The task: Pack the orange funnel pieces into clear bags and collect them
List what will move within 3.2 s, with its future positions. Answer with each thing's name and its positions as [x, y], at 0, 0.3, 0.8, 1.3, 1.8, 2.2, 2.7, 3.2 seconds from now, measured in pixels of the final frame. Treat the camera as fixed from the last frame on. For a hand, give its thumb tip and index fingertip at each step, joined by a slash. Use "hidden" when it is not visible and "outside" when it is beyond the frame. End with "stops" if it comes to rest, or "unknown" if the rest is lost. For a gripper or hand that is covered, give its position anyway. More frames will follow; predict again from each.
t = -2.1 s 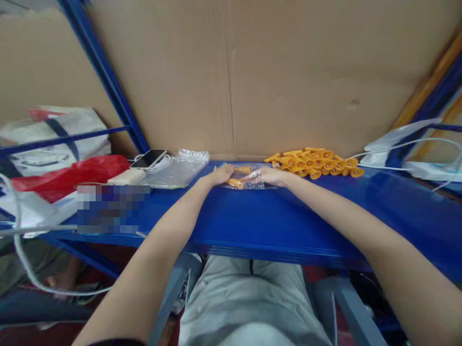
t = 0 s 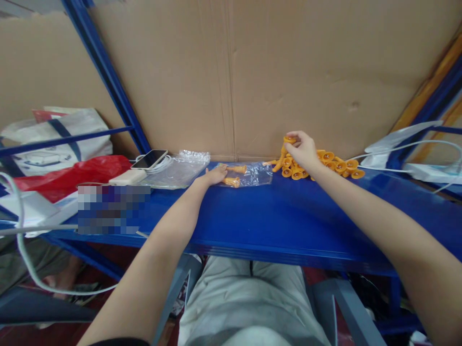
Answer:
orange funnel piece: [284, 154] [280, 166] [277, 168] [277, 171] [265, 176] [268, 176] [268, 179] [266, 173]
right hand: [286, 143]/[284, 135] [279, 159]/[282, 147] [273, 171]/[272, 175] [277, 177]/[279, 180] [264, 175]/[263, 175] [273, 180]/[278, 181] [279, 182]/[278, 182] [279, 178]/[280, 174]

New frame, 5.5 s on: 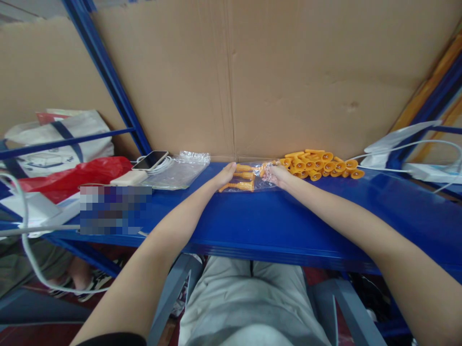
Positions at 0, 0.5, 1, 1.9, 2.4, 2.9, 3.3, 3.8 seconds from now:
orange funnel piece: hidden hidden hidden [290, 156] [289, 157] [289, 156] [279, 173] [273, 180]
left hand: [235, 160]/[243, 166] [235, 168]/[237, 165] [236, 173]/[237, 174] [233, 172]/[234, 174] stops
right hand: [263, 171]/[263, 168] [255, 168]/[253, 173] [248, 175]/[248, 176] [277, 156]/[273, 159] [279, 158]/[280, 155] [282, 152]/[280, 139] [270, 171]/[265, 156] [269, 170]/[269, 171]

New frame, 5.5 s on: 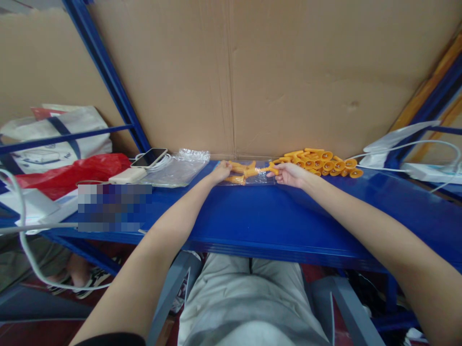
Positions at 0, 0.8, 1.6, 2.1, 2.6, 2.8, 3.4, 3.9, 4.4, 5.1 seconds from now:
clear plastic bag with colorful header: [245, 173] [248, 175] [248, 175] [246, 174] [237, 171] [234, 170] [234, 170] [234, 169] [234, 169] [239, 170]
orange funnel piece: [259, 171] [256, 175] [249, 173] hidden hidden hidden hidden hidden hidden hidden
orange funnel piece: hidden hidden hidden [286, 168] [282, 171] [278, 172] [276, 170] [282, 169] [277, 177] [269, 172]
left hand: [231, 165]/[231, 165] [237, 163]/[238, 164] [239, 162]/[243, 165] [237, 168]/[241, 170] [229, 166]/[232, 169] [227, 167]/[229, 169] [226, 165]/[227, 167] [225, 166]/[227, 167] [226, 166]/[228, 167] [223, 163]/[222, 162]
right hand: [273, 169]/[272, 167] [266, 177]/[272, 179] [264, 178]/[265, 179] [280, 171]/[278, 171] [277, 174]/[276, 170] [278, 176]/[271, 172] [276, 170]/[269, 166] [270, 161]/[275, 161] [278, 181]/[279, 179] [279, 173]/[277, 175]

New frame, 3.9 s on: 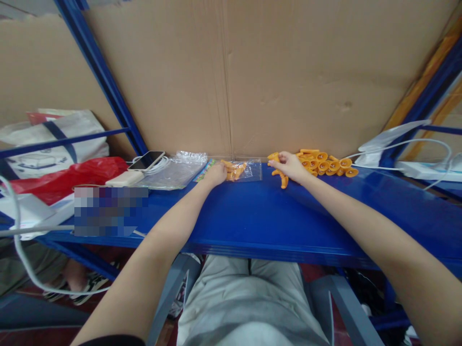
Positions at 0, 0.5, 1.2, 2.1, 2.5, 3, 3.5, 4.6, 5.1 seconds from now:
clear plastic bag with colorful header: [232, 170] [232, 171] [237, 171] [246, 173] [250, 174] [251, 176] [254, 176] [250, 188] [248, 191]
orange funnel piece: [279, 170] [274, 178] [266, 173] [257, 172] [257, 174] [255, 174] hidden hidden hidden
left hand: [223, 167]/[225, 169] [223, 167]/[226, 169] [221, 164]/[220, 164] [238, 164]/[237, 167] [240, 168]/[238, 167] [241, 166]/[240, 167] [240, 169]/[242, 171] [238, 165]/[238, 171] [237, 168]/[235, 166]
right hand: [267, 162]/[272, 162] [276, 182]/[277, 180] [276, 173]/[274, 176] [266, 175]/[264, 173] [264, 175]/[266, 172] [266, 175]/[267, 173] [273, 163]/[274, 169] [274, 167]/[280, 179] [270, 169]/[271, 168]

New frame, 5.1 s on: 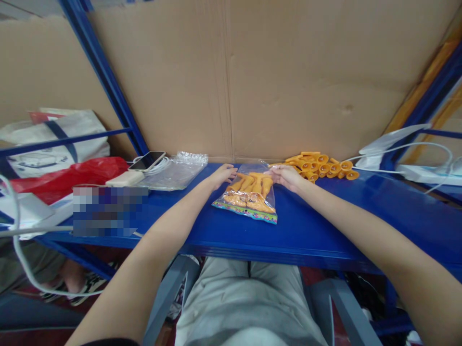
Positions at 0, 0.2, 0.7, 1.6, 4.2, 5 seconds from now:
clear plastic bag with colorful header: [248, 192] [248, 195] [249, 194] [248, 192] [385, 179] [390, 180]
left hand: [237, 169]/[235, 168] [237, 170]/[236, 171] [234, 174]/[234, 171] [227, 174]/[231, 178] [228, 169]/[234, 167] [207, 173]/[204, 169]
right hand: [271, 171]/[271, 170] [268, 173]/[269, 171] [265, 174]/[266, 171] [271, 177]/[269, 181] [370, 169]/[384, 165] [301, 179]/[302, 184]

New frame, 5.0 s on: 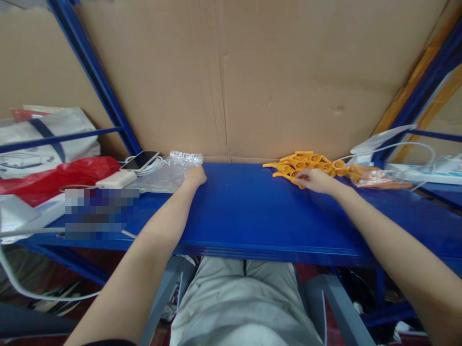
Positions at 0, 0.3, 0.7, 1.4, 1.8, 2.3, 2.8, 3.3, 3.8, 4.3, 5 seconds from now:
clear plastic bag with colorful header: [169, 173] [169, 172] [170, 173] [191, 158] [220, 170] [219, 172] [225, 172] [227, 174] [225, 173] [231, 174] [237, 175]
orange funnel piece: [288, 177] [286, 177] [276, 175] [278, 175] [281, 173] [285, 175] hidden hidden hidden hidden hidden
orange funnel piece: hidden hidden hidden [302, 154] [302, 154] [297, 157] [272, 158] [271, 177] [266, 177] [261, 178] [243, 181]
left hand: [202, 173]/[199, 169] [197, 174]/[195, 169] [194, 176]/[190, 169] [205, 160]/[211, 152] [230, 181]/[242, 181] [236, 178]/[234, 172] [240, 180]/[243, 176] [241, 179]/[247, 173] [242, 181]/[247, 184] [248, 178]/[252, 182] [218, 167]/[216, 164]
right hand: [295, 178]/[296, 182] [291, 179]/[293, 185] [277, 175]/[279, 180] [283, 182]/[284, 178] [288, 174]/[290, 178] [298, 170]/[302, 175] [278, 161]/[276, 160] [279, 177]/[274, 173] [275, 180]/[269, 176] [265, 181]/[262, 175] [251, 186]/[248, 173]

